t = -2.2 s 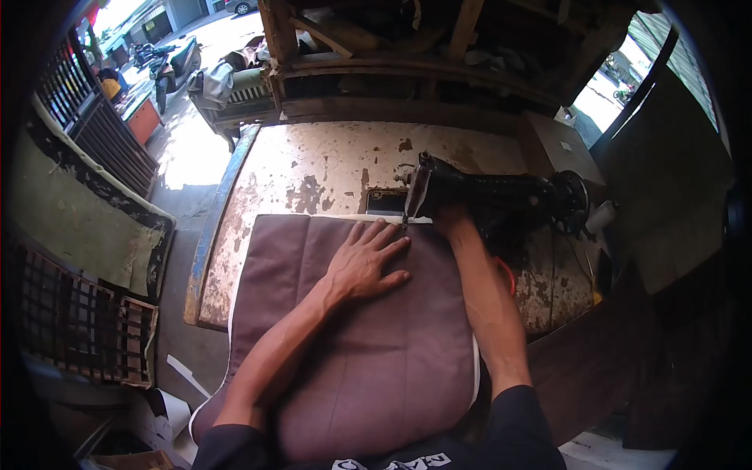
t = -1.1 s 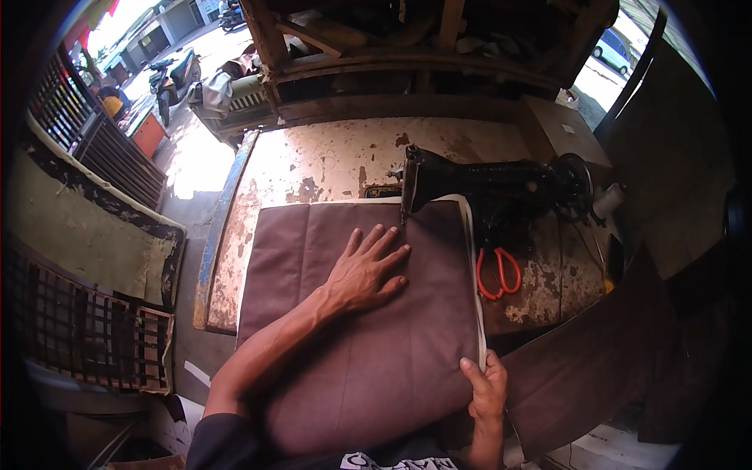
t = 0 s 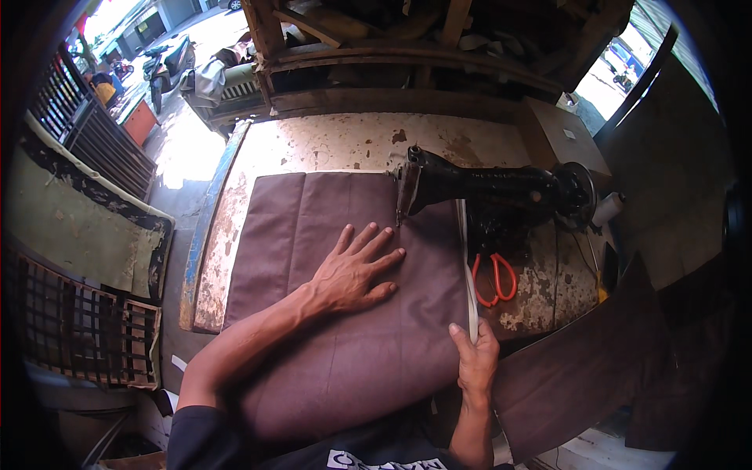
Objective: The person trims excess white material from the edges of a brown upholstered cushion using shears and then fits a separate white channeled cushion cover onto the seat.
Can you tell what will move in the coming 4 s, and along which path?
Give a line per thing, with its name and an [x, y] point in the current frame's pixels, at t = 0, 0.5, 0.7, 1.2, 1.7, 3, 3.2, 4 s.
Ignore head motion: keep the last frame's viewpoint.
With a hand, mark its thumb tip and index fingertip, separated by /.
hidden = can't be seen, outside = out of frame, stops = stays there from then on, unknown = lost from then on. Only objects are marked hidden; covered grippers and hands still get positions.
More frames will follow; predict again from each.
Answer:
brown quilted cushion panel with white edging: [348, 286] [350, 274] [347, 267] [349, 254] [353, 240] [352, 225] [354, 217] [351, 197]
right hand: [454, 324]/[458, 325] [454, 303]/[459, 299] [450, 294]/[458, 290] [448, 272]/[458, 266] [452, 281]/[469, 269] [448, 285]/[461, 274] [447, 283]/[462, 270] [449, 283]/[467, 268]

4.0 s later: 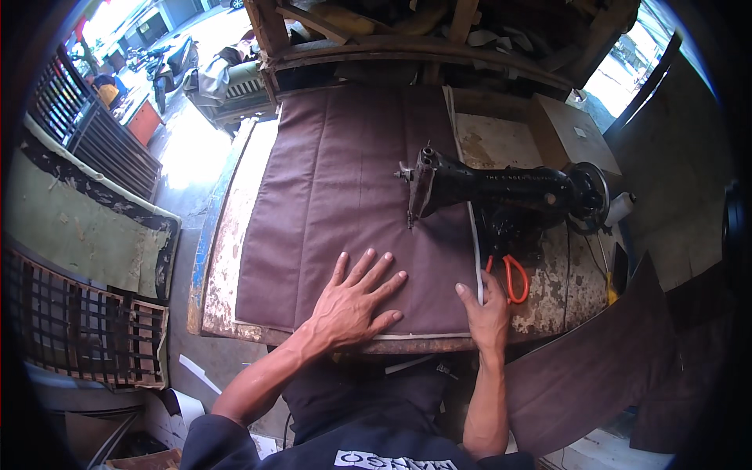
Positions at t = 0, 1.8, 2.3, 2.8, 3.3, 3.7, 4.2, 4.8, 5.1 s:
brown quilted cushion panel with white edging: [362, 197] [363, 152] [362, 146] [361, 139] [361, 138] [358, 136] [356, 140] [344, 138] [300, 207]
right hand: [461, 286]/[479, 270] [464, 249]/[467, 237] [461, 233]/[463, 224] [460, 218]/[461, 215] [460, 215]/[464, 218] [460, 214]/[465, 217] [463, 215]/[472, 221] [463, 175]/[443, 164] [468, 165]/[443, 146]

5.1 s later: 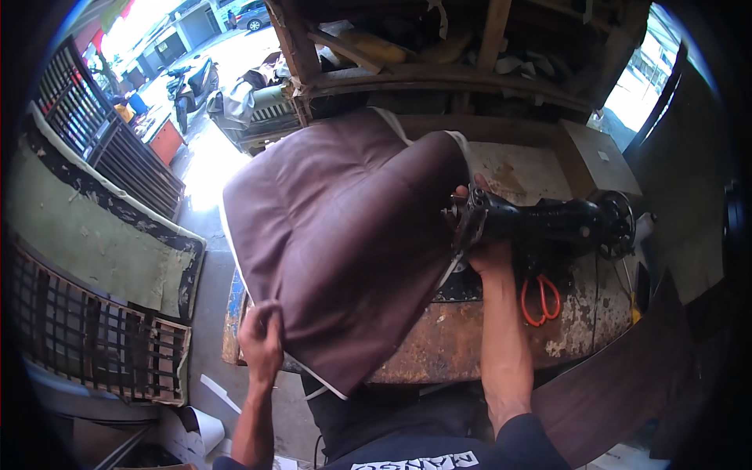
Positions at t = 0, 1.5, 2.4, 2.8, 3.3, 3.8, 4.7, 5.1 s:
brown quilted cushion panel with white edging: [341, 241] [341, 293] [340, 272] [340, 270] [342, 270] [343, 268] [360, 351] [442, 371]
left hand: [273, 313]/[275, 305] [259, 285]/[251, 262] [261, 265]/[254, 246] [262, 265]/[255, 245] [265, 266]/[257, 245] [263, 265]/[256, 245] [441, 296]/[455, 269] [463, 301]/[458, 261]
right hand: [502, 197]/[477, 178] [415, 382]/[428, 349] [428, 360]/[441, 334] [432, 357]/[443, 332] [482, 235]/[473, 239] [489, 233]/[480, 238] [417, 422]/[397, 418] [570, 359]/[553, 357]

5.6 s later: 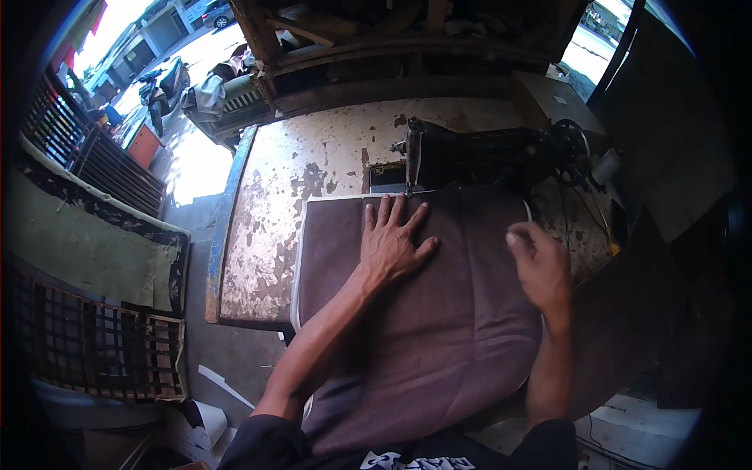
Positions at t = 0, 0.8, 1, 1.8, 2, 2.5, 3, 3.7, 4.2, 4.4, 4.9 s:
brown quilted cushion panel with white edging: [419, 308] [427, 309] [427, 296] [424, 292] [422, 290] [420, 280] [418, 265] [418, 248] [417, 237] [417, 233] [420, 225]
left hand: [437, 243]/[425, 203] [444, 241]/[432, 202] [443, 244]/[429, 204] [441, 232]/[428, 194] [440, 263]/[427, 221] unknown
right hand: [513, 235]/[515, 231] [439, 183]/[440, 178] [540, 287]/[563, 259] [528, 332]/[538, 306] [530, 333]/[536, 304] [530, 316]/[536, 288] [528, 295]/[535, 265] [523, 271]/[529, 243] [520, 253]/[524, 225] [521, 246]/[524, 216] [521, 262]/[545, 233]

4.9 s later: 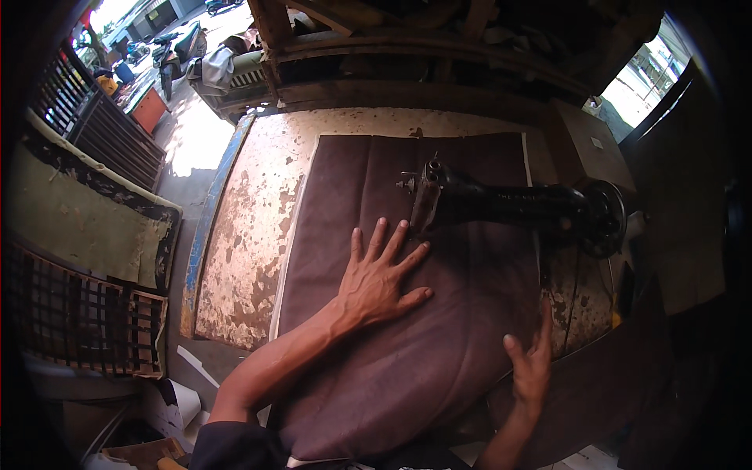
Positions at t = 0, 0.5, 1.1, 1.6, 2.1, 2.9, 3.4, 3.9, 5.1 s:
brown quilted cushion panel with white edging: [409, 268] [410, 270] [411, 254] [410, 242] [412, 229] [413, 212] [413, 201] [410, 179] [406, 154]
right hand: [511, 330]/[542, 297] [518, 331]/[530, 305] [515, 337]/[527, 303] [512, 336]/[521, 311] [513, 333]/[522, 310] [515, 327]/[522, 307] [518, 307]/[523, 288] [425, 320]/[444, 281] [415, 305]/[422, 264]

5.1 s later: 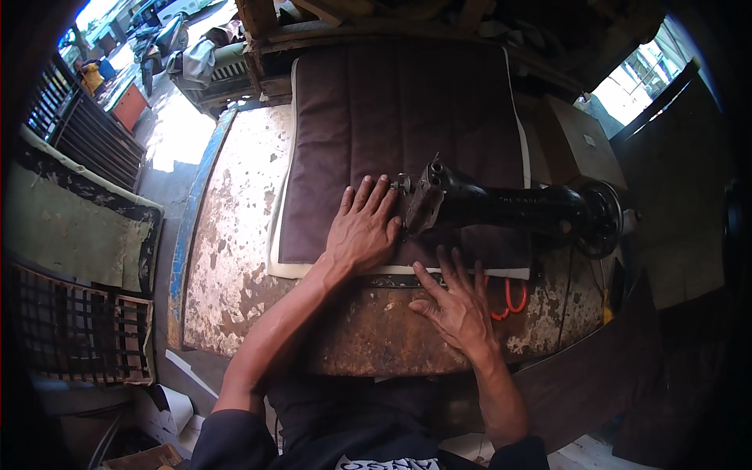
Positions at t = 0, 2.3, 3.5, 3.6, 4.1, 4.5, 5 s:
brown quilted cushion panel with white edging: [403, 150] [262, 265] [246, 269] [244, 259] [248, 259] [245, 262] [245, 265]
orange-handled shears: [512, 288] [499, 268] [418, 362] [407, 392] [376, 386] [384, 405] [377, 407]
right hand: [412, 308]/[418, 265] [508, 296]/[518, 263] [395, 387]/[413, 355] [387, 422]/[408, 386] [372, 410]/[371, 397] [370, 437]/[380, 412] [365, 431]/[374, 412]

